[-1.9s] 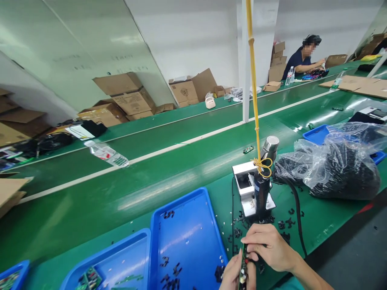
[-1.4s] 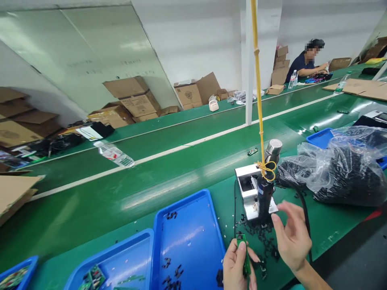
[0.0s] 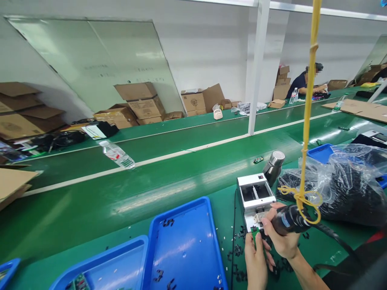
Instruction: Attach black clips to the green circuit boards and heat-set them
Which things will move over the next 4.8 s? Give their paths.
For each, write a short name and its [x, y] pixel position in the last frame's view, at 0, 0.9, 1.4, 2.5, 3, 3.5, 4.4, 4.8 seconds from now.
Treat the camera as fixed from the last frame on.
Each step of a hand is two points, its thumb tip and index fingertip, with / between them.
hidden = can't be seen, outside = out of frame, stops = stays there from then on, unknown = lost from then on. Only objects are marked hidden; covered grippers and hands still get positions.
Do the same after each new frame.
black electric screwdriver: [288, 220] [286, 219] [280, 218] [292, 220] [272, 221] [271, 218] [267, 204] [267, 204]
green circuit board: [256, 237] [255, 237] [254, 237] [257, 239] hidden hidden [217, 177] [217, 177]
right hand: [265, 217]/[272, 208] [261, 217]/[266, 209] [257, 218]/[264, 209] [263, 218]/[268, 210] [249, 222]/[252, 222] [251, 221]/[254, 212] outside/[217, 289] outside

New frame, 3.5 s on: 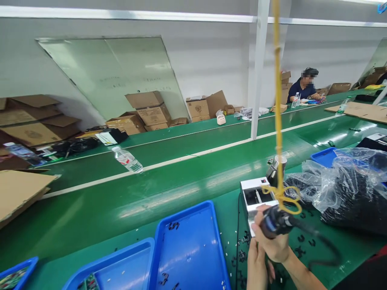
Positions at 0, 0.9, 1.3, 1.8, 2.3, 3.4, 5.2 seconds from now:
black electric screwdriver: [275, 222] [271, 208] stops
green circuit board: hidden hidden hidden hidden hidden [207, 287] [252, 283]
black plastic clip: hidden hidden hidden hidden outside [213, 272] hidden
left hand: [268, 239]/[271, 248] [176, 236]/[175, 232] outside outside unknown
right hand: [255, 224]/[258, 216] outside outside outside outside [214, 273]/[213, 274] [249, 268]/[247, 271]

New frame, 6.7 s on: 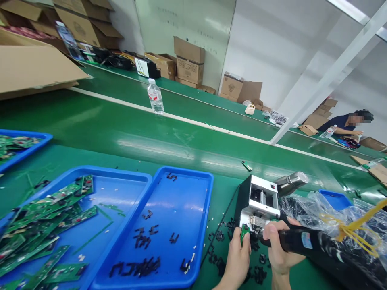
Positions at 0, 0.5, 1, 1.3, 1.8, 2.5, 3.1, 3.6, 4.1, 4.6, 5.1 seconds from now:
black electric screwdriver: [302, 241] [307, 238] [303, 235] [302, 236] [303, 239] [298, 238] [299, 228] [297, 232] [305, 238] [297, 226] [321, 238]
green circuit board: [244, 234] [244, 233] [244, 233] [244, 233] [244, 234] [244, 232] [244, 232] [244, 232] [245, 233] [245, 233] [236, 236]
left hand: [249, 232]/[248, 240] [248, 231]/[248, 240] [246, 232]/[247, 238] [247, 232]/[246, 240] [249, 234]/[245, 239] [249, 232]/[246, 234] [249, 232]/[247, 236] [248, 232]/[249, 237] [249, 232]/[249, 234] [251, 234]/[248, 231] [246, 233]/[244, 232]
right hand: [274, 224]/[291, 218] [272, 221]/[289, 215] [271, 221]/[287, 213] [270, 221]/[286, 212] [269, 222]/[284, 216] [264, 221]/[276, 218] [272, 214]/[284, 212] [270, 219]/[283, 216] [270, 220]/[287, 215] [266, 215]/[279, 210] [283, 224]/[301, 211]

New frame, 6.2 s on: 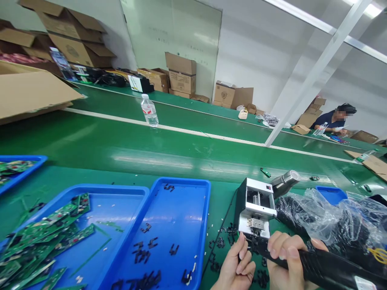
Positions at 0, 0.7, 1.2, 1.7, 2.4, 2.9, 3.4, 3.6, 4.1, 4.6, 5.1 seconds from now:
black electric screwdriver: [327, 270] [302, 238] [287, 233] [276, 229] [269, 214] stops
green circuit board: [243, 244] [246, 237] [246, 237] [244, 236] [195, 240] [218, 250] [227, 262] [227, 261] [225, 263] [228, 266] [233, 269]
left hand: [243, 232]/[239, 255] [252, 234]/[253, 244] [252, 231]/[253, 241] [254, 231]/[257, 237] [204, 236]/[202, 226] [217, 245]/[219, 232] [236, 261]/[229, 254] [236, 264]/[228, 255] [232, 266]/[229, 256] [230, 269]/[231, 262] [242, 262]/[239, 270]
right hand: [293, 247]/[302, 246] [271, 222]/[285, 216] [260, 220]/[271, 214] [248, 218]/[254, 222] [256, 248]/[259, 238] [247, 277]/[240, 273] [246, 254]/[238, 258] [240, 252]/[231, 251] [237, 254]/[228, 251] [240, 256]/[228, 261] [247, 258]/[234, 255]

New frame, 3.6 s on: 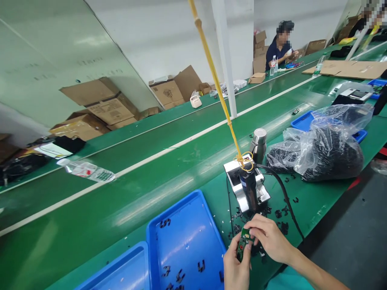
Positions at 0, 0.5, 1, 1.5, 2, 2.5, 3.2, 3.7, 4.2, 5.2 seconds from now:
black electric screwdriver: [249, 188] [249, 188] [249, 188] [249, 188] [249, 188] [249, 188] [280, 182] [273, 183] [277, 179] [282, 184]
green circuit board: [244, 241] [244, 243] [247, 245] [251, 245] [250, 240] [249, 241] [252, 212] [255, 209] stops
left hand: [251, 238]/[246, 233] [250, 241]/[247, 233] [247, 248]/[249, 238] [254, 236]/[256, 240] [254, 235]/[257, 240] [254, 234]/[257, 237] [251, 209]/[255, 215] [253, 205]/[257, 212] stops
right hand: [250, 227]/[244, 231] [248, 231]/[241, 234] [252, 230]/[245, 241] [256, 229]/[244, 236] [254, 217]/[250, 219] [248, 226]/[251, 236] [257, 191]/[263, 173] [248, 191]/[255, 182] [248, 187]/[257, 179] [247, 195]/[255, 183]

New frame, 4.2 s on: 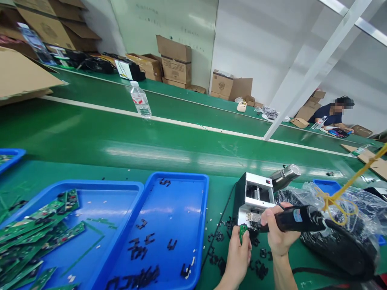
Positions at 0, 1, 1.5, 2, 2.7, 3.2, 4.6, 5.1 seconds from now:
black electric screwdriver: [295, 219] [299, 226] [289, 223] [293, 226] [299, 231] [293, 224] [274, 212] [274, 212]
green circuit board: [243, 233] [243, 233] [244, 233] [244, 232] [244, 232] [244, 232] [231, 166] [231, 166]
left hand: [249, 227]/[246, 238] [251, 227]/[247, 237] [249, 228]/[247, 233] [249, 227]/[246, 236] [250, 228]/[246, 235] [250, 229]/[247, 230] unknown
right hand: [268, 207]/[279, 206] [270, 213]/[285, 208] [261, 210]/[270, 214] unknown

